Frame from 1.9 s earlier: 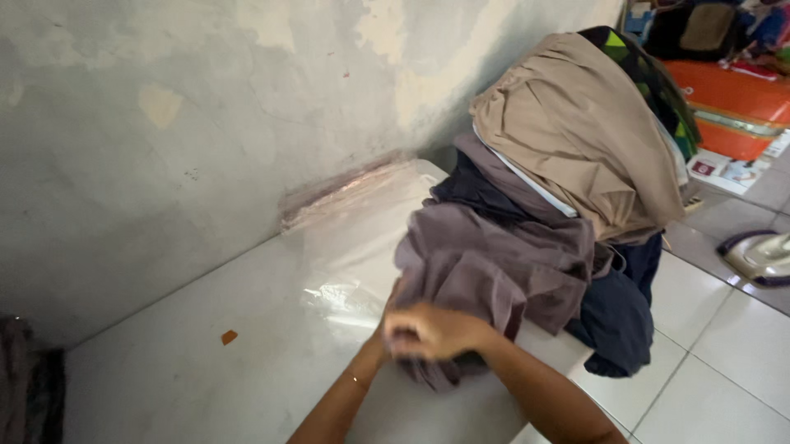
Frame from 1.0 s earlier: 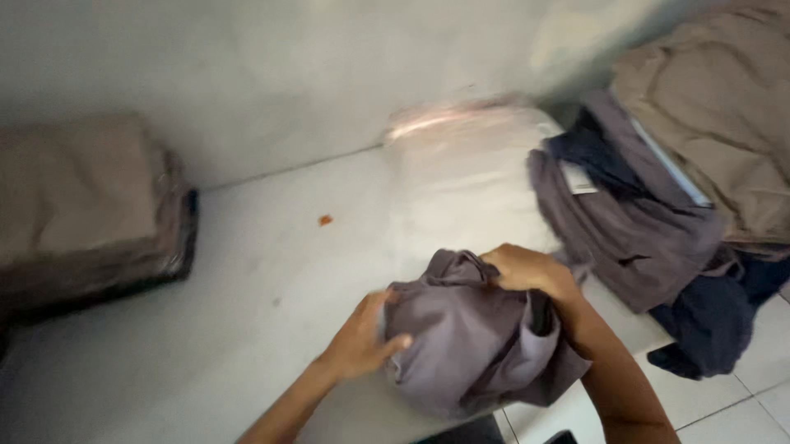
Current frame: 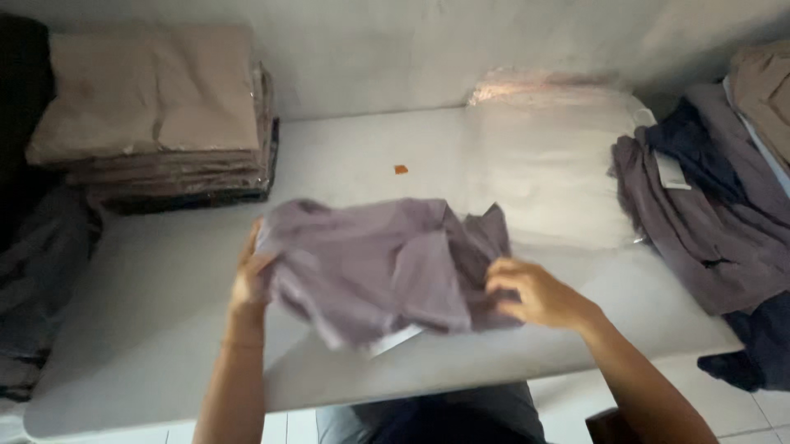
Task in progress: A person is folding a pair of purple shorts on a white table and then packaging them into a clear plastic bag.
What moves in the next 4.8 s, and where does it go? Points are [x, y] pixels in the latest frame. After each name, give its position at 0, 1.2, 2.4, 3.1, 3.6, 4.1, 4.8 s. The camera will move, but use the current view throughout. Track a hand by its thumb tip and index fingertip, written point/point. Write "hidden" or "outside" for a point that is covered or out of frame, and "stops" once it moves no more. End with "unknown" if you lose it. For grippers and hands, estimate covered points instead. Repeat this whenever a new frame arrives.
purple shorts: [385, 269] [422, 346] [379, 327] [388, 297] [385, 296] [392, 265] [383, 237]
left hand: [284, 232]/[267, 211] [370, 295]/[335, 272] [261, 259]/[268, 270] [280, 240]/[267, 240] [268, 308]/[243, 292] [272, 299]/[260, 312] [226, 223]/[212, 193]
right hand: [497, 310]/[487, 294] [522, 264]/[533, 254] [467, 272]/[485, 262] [479, 217]/[494, 210] [481, 320]/[473, 303] [472, 237]/[482, 223] [548, 214]/[547, 212]

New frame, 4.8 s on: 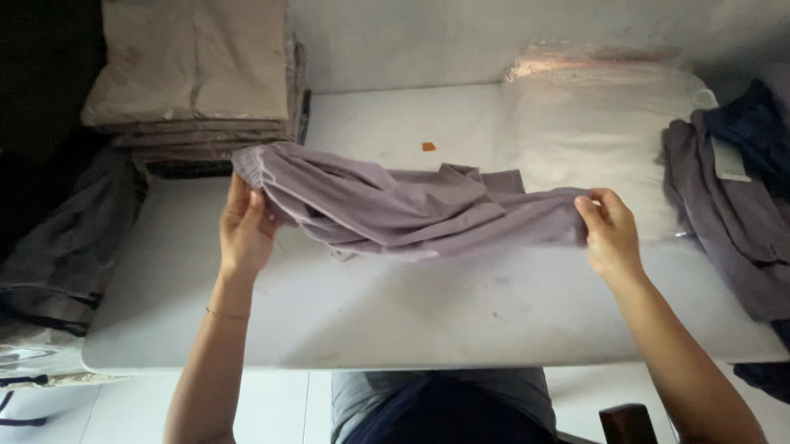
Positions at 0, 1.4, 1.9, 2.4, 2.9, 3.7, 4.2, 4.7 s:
purple shorts: [407, 212] [440, 259] [427, 259] [430, 267] [433, 251] [430, 254] [425, 251] [427, 244]
left hand: [257, 189]/[245, 159] [319, 312]/[339, 251] [337, 288]/[332, 255] [335, 211]/[328, 215] [329, 181]/[325, 182] [332, 345]/[315, 299] [320, 295]/[308, 290] [306, 287]/[305, 287]
right hand: [583, 198]/[583, 195] [563, 247]/[566, 233] [499, 228]/[497, 194] [510, 183]/[531, 177] [519, 176]/[527, 177] [549, 300]/[581, 299] [528, 299]/[535, 257] [536, 213]/[554, 198]

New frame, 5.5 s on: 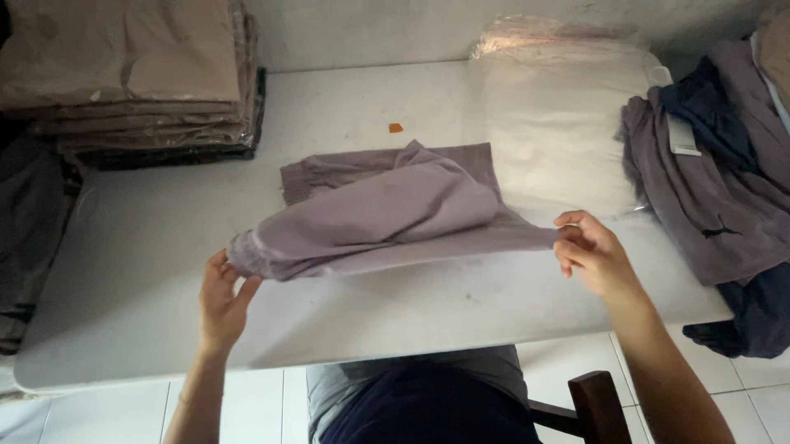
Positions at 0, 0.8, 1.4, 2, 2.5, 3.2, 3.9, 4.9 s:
purple shorts: [389, 216] [397, 235] [393, 251] [395, 251] [408, 234] [399, 236] stops
left hand: [248, 275]/[230, 248] [259, 272]/[274, 282] [299, 199]/[280, 195] [293, 193]/[287, 201] [278, 172]/[285, 178] [297, 188]/[298, 186] [294, 156]/[290, 159] [290, 153]/[284, 153]
right hand: [556, 247]/[555, 222] [465, 229]/[475, 210] [464, 197]/[473, 177] [455, 204]/[468, 198] [505, 151]/[510, 146] [500, 201]/[501, 198] [484, 158]/[495, 156] [469, 159]/[489, 148]

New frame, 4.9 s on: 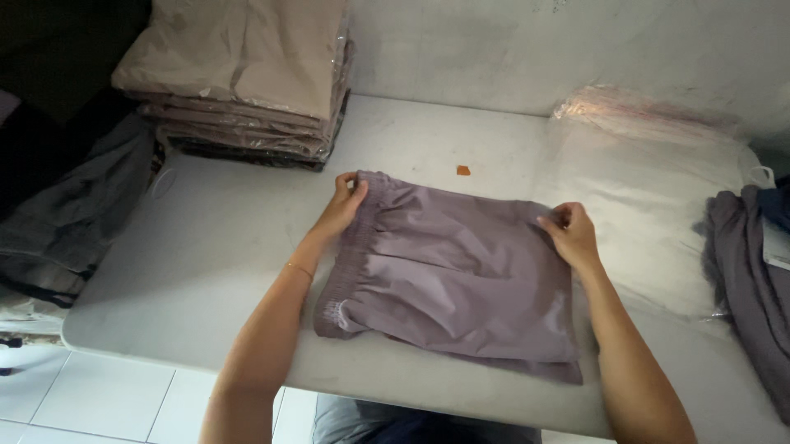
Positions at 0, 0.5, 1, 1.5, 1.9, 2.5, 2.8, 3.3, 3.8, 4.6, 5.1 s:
purple shorts: [451, 274] [450, 270] [451, 270] [452, 268] [459, 272] [452, 275] [457, 280] [465, 279] [456, 281] stops
left hand: [365, 177]/[356, 175] [367, 191]/[344, 170] [370, 199]/[374, 181] [368, 203]/[355, 181] [345, 327]/[322, 282] [303, 312]/[317, 291] [327, 338]/[328, 294] [344, 327]/[374, 334] [523, 381]/[533, 364] [546, 253]/[543, 237] [550, 237]/[547, 228]
right hand: [537, 218]/[559, 211] [552, 219]/[582, 199] [558, 214]/[575, 207] [555, 225]/[564, 209] [550, 375]/[547, 341] [588, 369]/[587, 373] [556, 385]/[564, 346] [598, 355]/[587, 347] [568, 225]/[558, 214] [575, 284]/[586, 290] [568, 371]/[582, 354]

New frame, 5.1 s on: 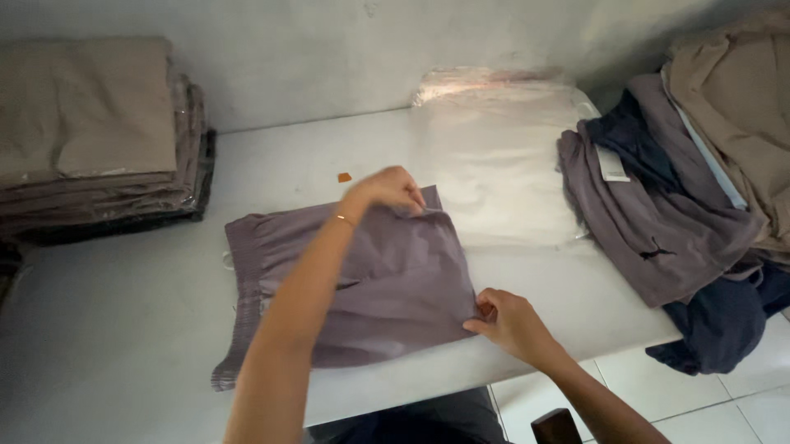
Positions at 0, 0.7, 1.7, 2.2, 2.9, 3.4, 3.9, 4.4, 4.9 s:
purple shorts: [348, 284] [351, 278] [364, 279] [365, 282] [367, 279] [361, 281] [352, 277] [356, 277] [349, 279]
left hand: [422, 215]/[420, 207] [422, 166]/[425, 165] [267, 223]/[263, 211] [270, 223]/[265, 222] [242, 211]/[233, 205] [218, 256]/[223, 244] [226, 263]/[229, 253] [259, 259]/[260, 258] [255, 260]/[265, 231]
right hand: [468, 329]/[477, 310] [462, 313]/[475, 300] [419, 197]/[422, 185] [422, 184]/[437, 182] [417, 194]/[417, 187] [366, 222]/[352, 205] [262, 280]/[249, 281] [283, 277]/[278, 273] [282, 271]/[277, 269]

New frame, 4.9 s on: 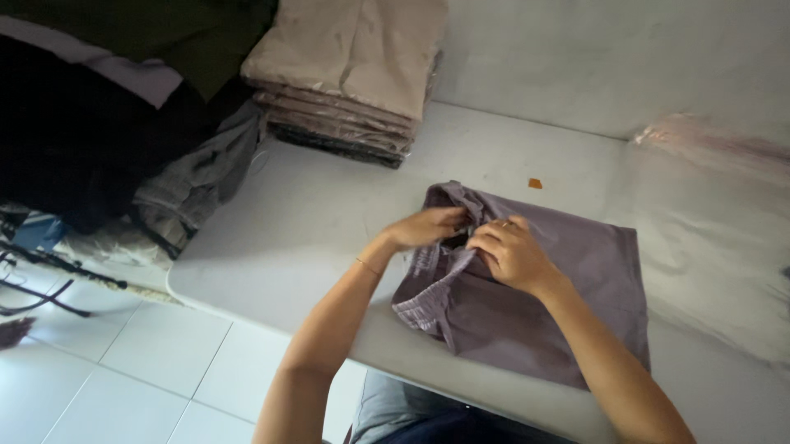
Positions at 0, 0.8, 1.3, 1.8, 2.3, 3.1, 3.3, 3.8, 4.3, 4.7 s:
left hand: [455, 230]/[467, 207] [409, 205]/[411, 211] [462, 233]/[457, 211] [415, 341]/[417, 275] [393, 305]/[401, 303] [406, 312]/[415, 287] [434, 343]/[440, 347] [542, 382]/[563, 374] [616, 390]/[615, 390] [544, 326]/[545, 309]
right hand: [475, 251]/[471, 247] [452, 269]/[448, 238] [428, 349]/[412, 299] [492, 386]/[484, 344] [497, 350]/[496, 334] [517, 363]/[504, 352] [567, 371]/[553, 356] [649, 283]/[644, 281] [630, 230]/[626, 232] [581, 248]/[587, 231]

